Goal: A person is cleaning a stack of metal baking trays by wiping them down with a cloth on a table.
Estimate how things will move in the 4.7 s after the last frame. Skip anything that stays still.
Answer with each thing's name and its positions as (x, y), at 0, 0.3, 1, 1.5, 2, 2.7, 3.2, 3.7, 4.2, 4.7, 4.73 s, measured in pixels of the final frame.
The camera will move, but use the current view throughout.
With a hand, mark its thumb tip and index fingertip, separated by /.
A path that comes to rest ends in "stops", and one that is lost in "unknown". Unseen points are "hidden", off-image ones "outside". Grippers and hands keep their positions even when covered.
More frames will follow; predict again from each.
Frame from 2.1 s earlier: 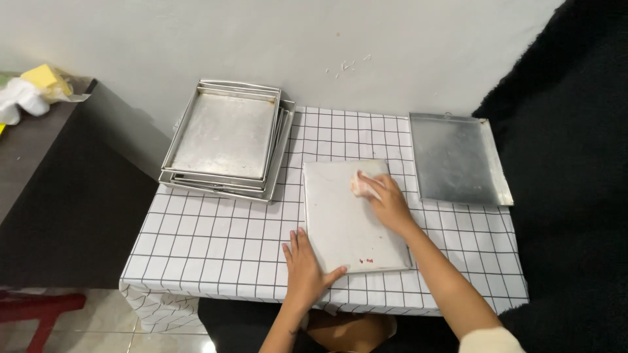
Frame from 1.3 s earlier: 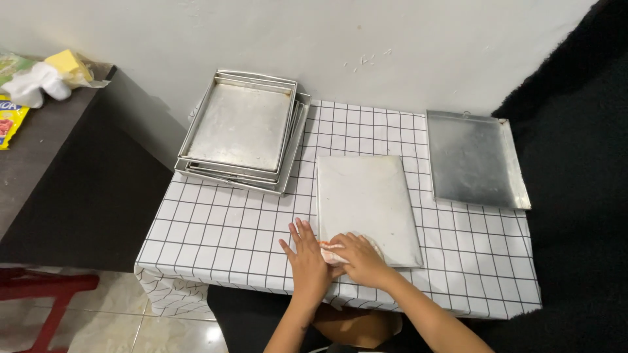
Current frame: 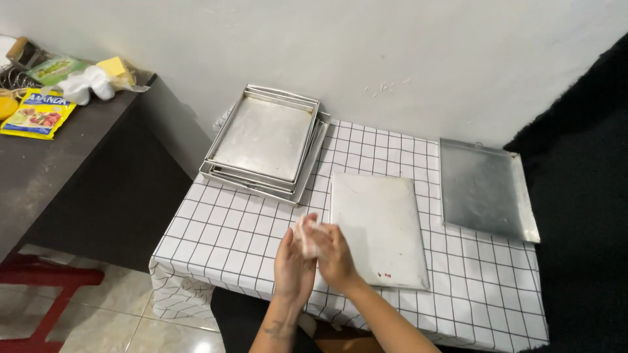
white and orange cloth: (309, 236) (321, 254) (368, 182) (345, 231) (349, 256) (348, 290) (387, 193) (362, 214) (372, 247) (355, 185) (356, 184)
left hand: (291, 230)/(316, 217) (313, 223)/(324, 211) (367, 273)/(325, 233) (369, 287)/(319, 237) (335, 261)/(327, 214) (352, 207)/(332, 191) (348, 207)/(333, 192) (353, 208)/(331, 186) (350, 209)/(339, 190) (366, 215)/(344, 192) (366, 214)/(344, 193)
right hand: (316, 245)/(306, 229) (315, 262)/(314, 235) (369, 188)/(355, 166) (346, 244)/(323, 231) (334, 275)/(330, 261) (339, 298)/(340, 290) (374, 198)/(378, 180) (352, 220)/(344, 218) (364, 258)/(355, 245) (343, 191)/(339, 177) (346, 189)/(343, 175)

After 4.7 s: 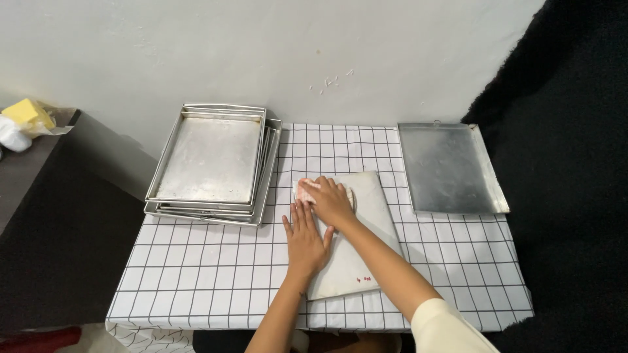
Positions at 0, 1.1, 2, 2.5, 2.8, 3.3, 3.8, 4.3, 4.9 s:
white and orange cloth: (319, 192) (413, 249) (324, 213) (365, 282) (380, 230) (351, 224) (383, 282) (365, 180) (393, 279)
left hand: (333, 224)/(308, 204) (328, 223)/(306, 207) (321, 225)/(293, 202) (330, 223)/(311, 201) (328, 221)/(306, 202) stops
right hand: (309, 199)/(303, 185) (409, 257)/(413, 242) (309, 229)/(300, 220) (372, 291)/(340, 285) (387, 234)/(373, 228) (351, 236)/(332, 227) (390, 284)/(369, 283) (362, 190)/(350, 173) (405, 288)/(379, 270)

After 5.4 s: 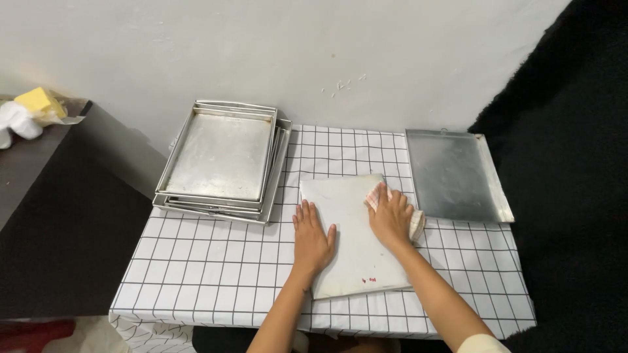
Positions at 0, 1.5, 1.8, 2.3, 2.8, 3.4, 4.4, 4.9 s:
silver baking tray with red marks on its underside: (353, 234) (356, 235) (356, 232) (361, 229) (362, 226) (360, 235) (356, 226) (371, 224)
white and orange cloth: (391, 208) (391, 270) (390, 272) (390, 270) (395, 268) (435, 244) (355, 224) (333, 233)
left hand: (333, 224)/(312, 205) (306, 224)/(300, 218) (320, 220)/(308, 217) (335, 222)/(306, 214) (325, 207)/(296, 204) (359, 217)/(361, 202) (323, 234)/(309, 199) (330, 273)/(300, 199)
right hand: (368, 205)/(383, 185) (391, 283)/(389, 261) (394, 284)/(388, 258) (392, 281)/(390, 258) (392, 277)/(391, 267) (435, 246)/(433, 232) (346, 226)/(341, 216) (320, 272)/(310, 224)

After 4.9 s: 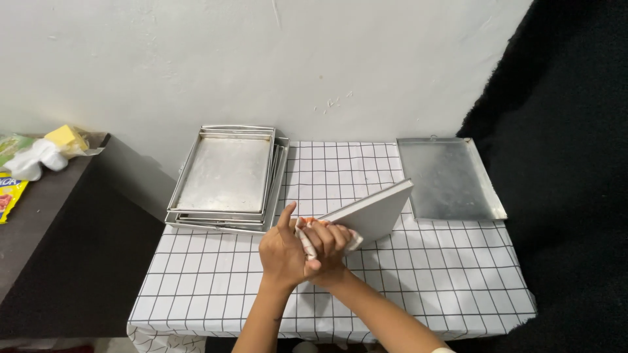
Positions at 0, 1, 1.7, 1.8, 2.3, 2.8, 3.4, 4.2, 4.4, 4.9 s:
silver baking tray with red marks on its underside: (355, 224) (342, 235) (340, 238) (342, 237) (351, 242) (349, 243) (369, 272) (353, 260) stops
white and orange cloth: (324, 236) (359, 208) (358, 206) (394, 196) (438, 203) (438, 221) (447, 290) (412, 289) (388, 240) (337, 221)
left hand: (320, 270)/(291, 206) (317, 223)/(305, 204) (305, 209)/(301, 225) (306, 210)/(302, 226) (310, 215)/(306, 234) (303, 219)/(298, 239) (312, 238)/(310, 248) (311, 256)/(299, 238) (326, 276)/(309, 256) (341, 282)/(322, 255)
right hand: (314, 272)/(303, 229) (335, 211)/(356, 201) (338, 208)/(356, 202) (374, 192)/(391, 190) (450, 195)/(439, 192) (428, 221)/(440, 210) (436, 293)/(433, 279) (404, 277)/(415, 261) (370, 247)/(376, 228) (316, 221)/(317, 212)

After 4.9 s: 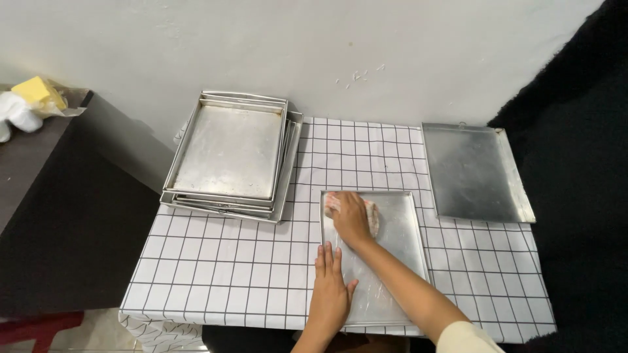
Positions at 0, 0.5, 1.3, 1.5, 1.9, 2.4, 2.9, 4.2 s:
white and orange cloth: (355, 212) (373, 288) (371, 283) (351, 236) (367, 266) (350, 206) (419, 208) (359, 265)
left hand: (356, 279)/(338, 249) (352, 279)/(319, 247) (350, 275)/(321, 245) (359, 279)/(327, 247) (356, 279)/(326, 248) (365, 283)/(327, 247) (368, 281)/(322, 247) (357, 280)/(333, 251)
right hand: (332, 209)/(334, 200) (348, 321)/(340, 308) (347, 319)/(354, 316) (341, 248)/(324, 230) (347, 288)/(324, 264) (338, 208)/(322, 193) (409, 207)/(401, 196) (336, 266)/(341, 266)

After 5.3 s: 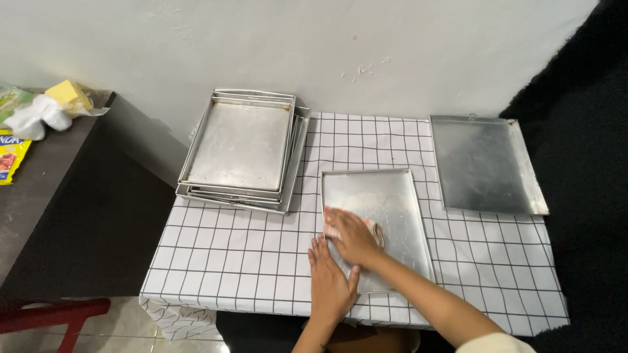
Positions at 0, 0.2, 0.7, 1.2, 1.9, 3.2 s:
white and orange cloth: (353, 229) (371, 266) (386, 218) (375, 253) (406, 196) (360, 199)
left hand: (359, 264)/(324, 240) (365, 276)/(350, 274) (364, 268)/(330, 237) (359, 272)/(332, 239) (355, 263)/(326, 239) (365, 270)/(332, 238)
right hand: (329, 238)/(324, 209) (352, 283)/(343, 278) (366, 225)/(364, 206) (370, 266)/(347, 250) (390, 196)/(383, 186) (344, 206)/(332, 189)

